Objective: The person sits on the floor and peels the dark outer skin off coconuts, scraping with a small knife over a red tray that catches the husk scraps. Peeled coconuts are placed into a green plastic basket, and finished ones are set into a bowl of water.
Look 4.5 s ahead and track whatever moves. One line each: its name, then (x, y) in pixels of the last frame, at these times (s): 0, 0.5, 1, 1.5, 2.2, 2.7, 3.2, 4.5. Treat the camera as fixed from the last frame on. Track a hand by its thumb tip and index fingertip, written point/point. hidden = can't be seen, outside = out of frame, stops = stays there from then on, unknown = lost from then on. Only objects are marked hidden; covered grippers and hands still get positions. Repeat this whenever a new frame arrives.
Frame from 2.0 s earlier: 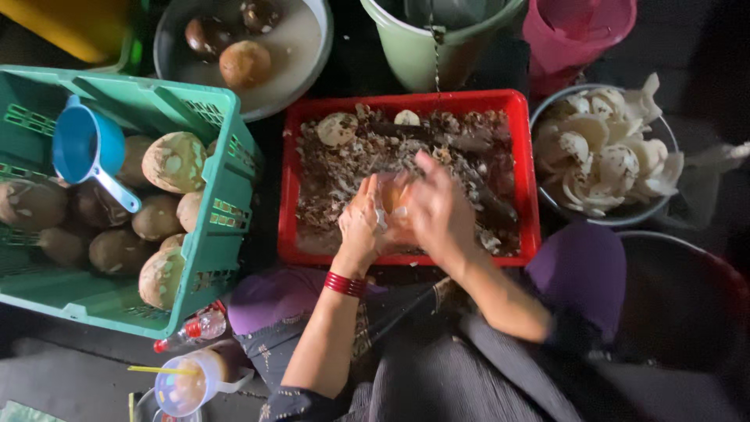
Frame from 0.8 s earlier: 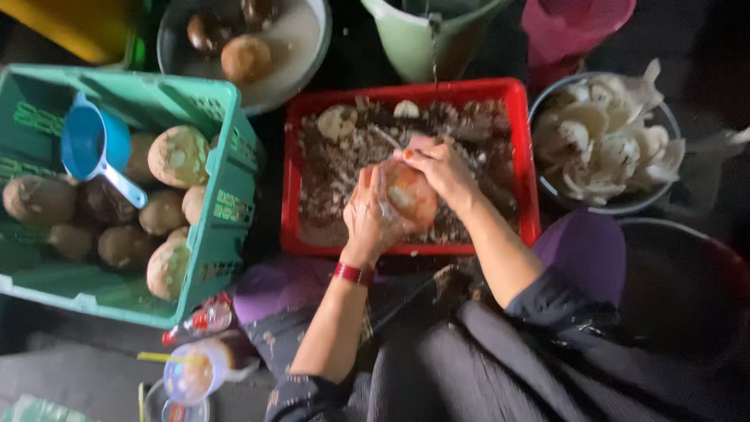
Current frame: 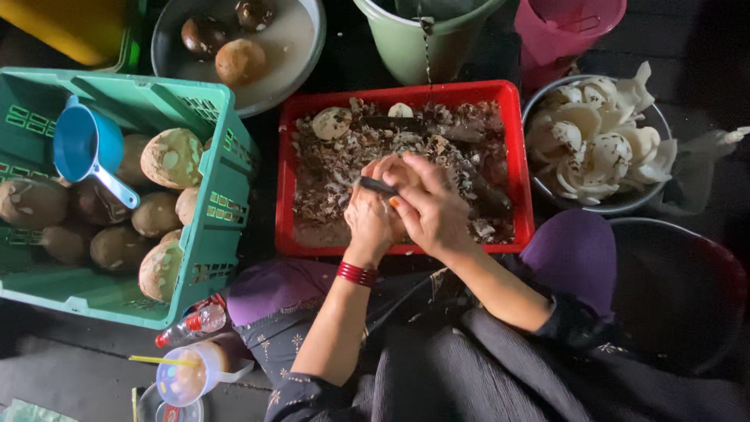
small dark-handled peeling knife: (387, 190) (392, 178) (397, 166) (402, 154) (398, 148) (487, 92) (434, 104) (407, 152)
left hand: (419, 197)/(391, 152) (411, 214)/(389, 159) (413, 223)/(374, 167) (408, 222)/(374, 172) (414, 218)/(380, 166) (485, 267)/(482, 234) (592, 306)/(628, 285) (405, 223)/(377, 168)
right hand: (409, 183)/(409, 177) (403, 162)/(404, 173) (425, 168)/(418, 167) (403, 172)/(398, 170) (398, 161)/(399, 166) (518, 68)/(501, 63) (448, 105)/(449, 88) (406, 173)/(398, 162)

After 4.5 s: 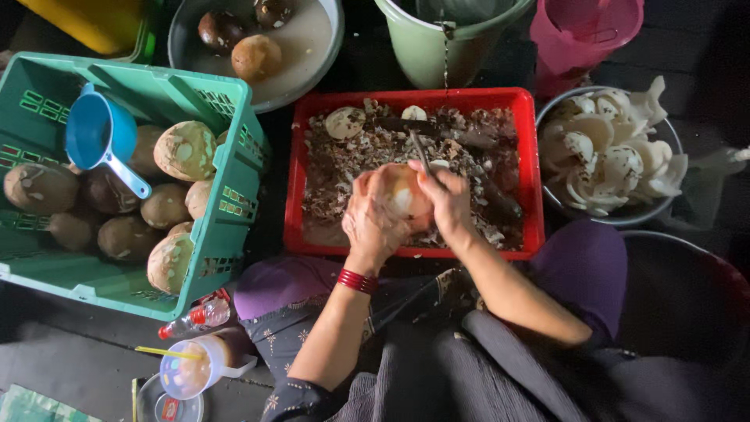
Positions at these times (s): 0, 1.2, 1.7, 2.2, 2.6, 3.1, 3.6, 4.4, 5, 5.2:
small dark-handled peeling knife: (423, 157) (402, 190) (411, 153) (416, 150) (407, 165) (394, 188) (378, 216) hidden hidden (394, 153)
left hand: (417, 227)/(392, 171) (419, 220)/(397, 166) (409, 224)/(394, 174) (420, 227)/(383, 170) (413, 219)/(389, 171) (423, 231)/(394, 172) (409, 218)/(383, 165) (404, 215)/(381, 167) (409, 222)/(377, 168) (412, 221)/(383, 166)
right hand: (421, 178)/(413, 166) (420, 186)/(416, 180) (405, 174)/(401, 167) (423, 163)/(416, 165) (410, 184)/(411, 184) (420, 173)/(414, 174) (400, 208)/(396, 196) (396, 186)/(398, 185) (395, 175)/(394, 169) (401, 176)/(406, 187)

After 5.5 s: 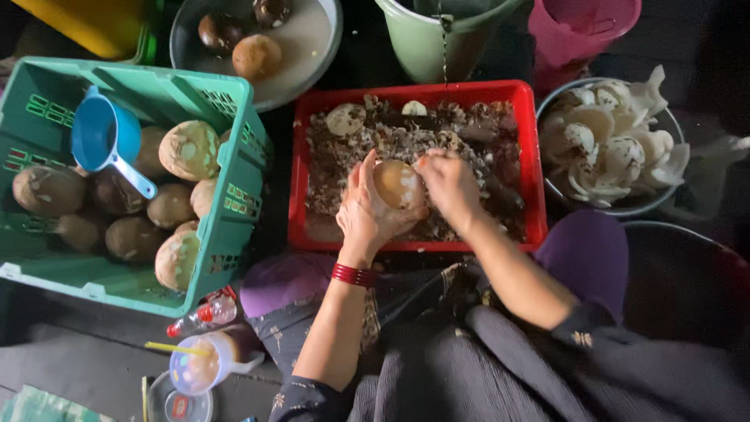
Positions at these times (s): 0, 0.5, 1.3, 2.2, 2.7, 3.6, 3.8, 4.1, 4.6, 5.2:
small dark-handled peeling knife: hidden hidden hidden (434, 164) (422, 154) (406, 168) hidden hidden hidden hidden
left hand: (418, 212)/(375, 155) (416, 202)/(389, 148) (420, 213)/(399, 166) (434, 211)/(379, 176) (428, 206)/(361, 171) (419, 206)/(383, 157) (418, 206)/(382, 156) (417, 211)/(384, 157) (415, 226)/(396, 165) (419, 212)/(389, 164)
right hand: (415, 175)/(417, 173) (404, 166)/(406, 161) (408, 156)/(406, 167) (443, 180)/(435, 181) (435, 167)/(428, 168) (399, 175)/(398, 164) (400, 171)/(399, 161) (401, 158)/(391, 158) (415, 159)/(412, 157) (412, 174)/(406, 165)

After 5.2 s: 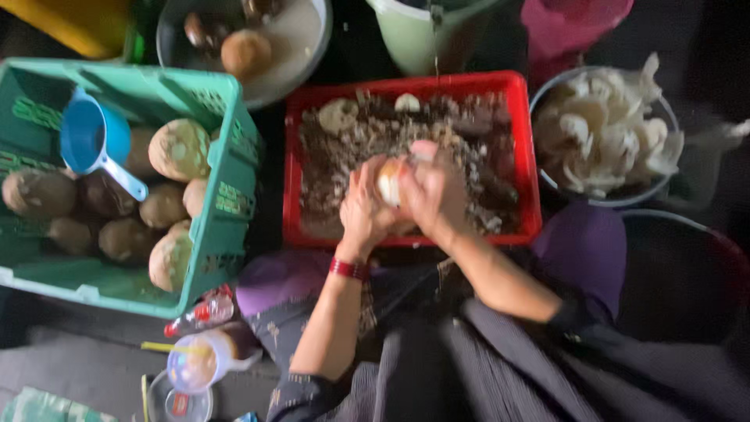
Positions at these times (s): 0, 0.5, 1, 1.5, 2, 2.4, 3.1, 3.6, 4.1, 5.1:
small dark-handled peeling knife: hidden hidden (423, 146) (370, 181) (413, 164) hidden hidden (401, 156) (397, 154) hidden
translucent plastic mug with yellow straw: (207, 355) (207, 355) (207, 355) (207, 355) (207, 355) (207, 355) (207, 355) (207, 355) (214, 356) (350, 379)
left hand: (412, 209)/(382, 161) (417, 209)/(390, 157) (422, 221)/(386, 149) (409, 194)/(391, 153) (417, 224)/(386, 160) (418, 219)/(389, 162) (415, 221)/(387, 159) (406, 219)/(361, 174) (249, 368)/(191, 374) (367, 411)/(358, 330)
right hand: (404, 172)/(398, 163) (398, 162)/(396, 161) (422, 161)/(416, 165) (395, 173)/(401, 170) (423, 174)/(411, 171) (410, 171)/(401, 170) (409, 165)/(405, 163) (406, 166)/(403, 159) (402, 168)/(400, 163) (417, 168)/(422, 168)

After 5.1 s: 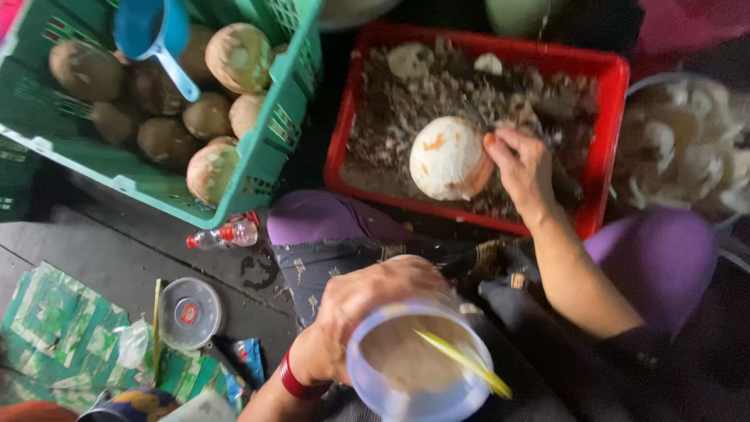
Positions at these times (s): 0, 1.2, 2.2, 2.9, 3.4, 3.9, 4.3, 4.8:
small dark-handled peeling knife: hidden (382, 183) (422, 140) (420, 140) (419, 139) (421, 138) (454, 119) (484, 99)
translucent plastic mug with yellow straw: (412, 342) (513, 325) (517, 308) (554, 328) (562, 331) (468, 326) (219, 304) (231, 288)
left hand: (411, 378)/(420, 293) (466, 343)/(494, 302) (493, 361)/(480, 246) (510, 397)/(515, 284) (518, 393)/(525, 281) (442, 390)/(445, 281) (249, 295)/(190, 295) (268, 306)/(218, 312)
right hand: (488, 141)/(492, 142) (409, 182)/(408, 164) (432, 157)/(433, 136) (430, 155)/(431, 134) (429, 156)/(432, 135) (432, 157)/(436, 134) (451, 138)/(455, 117) (491, 120)/(489, 111)

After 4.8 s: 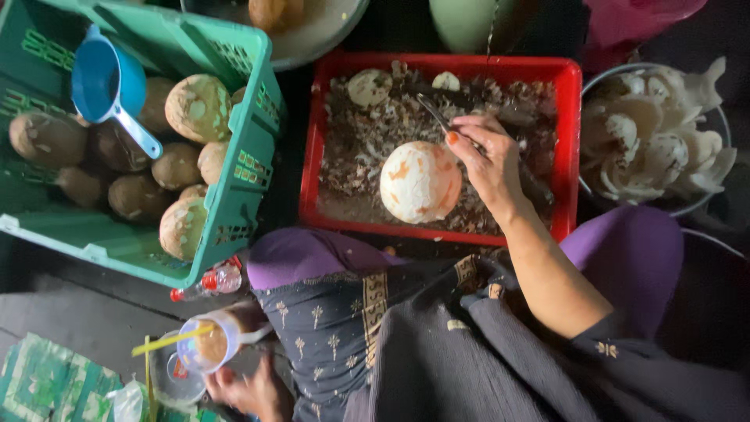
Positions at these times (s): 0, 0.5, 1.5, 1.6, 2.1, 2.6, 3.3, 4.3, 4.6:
small dark-handled peeling knife: (443, 121) (442, 130) (433, 123) (440, 130) (410, 163) (451, 127) (437, 126) (447, 129) (450, 130)
left hand: (261, 346)/(211, 360) (437, 206)/(385, 146) (445, 197)/(424, 144) (448, 212)/(430, 148) (442, 188)/(420, 139) (453, 209)/(411, 152) (441, 199)/(420, 146) (452, 204)/(420, 134) (444, 215)/(415, 141)
right hand: (452, 140)/(449, 131) (458, 151)/(444, 147) (435, 150)/(427, 145) (446, 144)/(436, 143) (434, 167)/(435, 162) (457, 153)/(443, 144) (435, 154)/(430, 155) (454, 161)/(442, 157) (454, 151)/(443, 148)

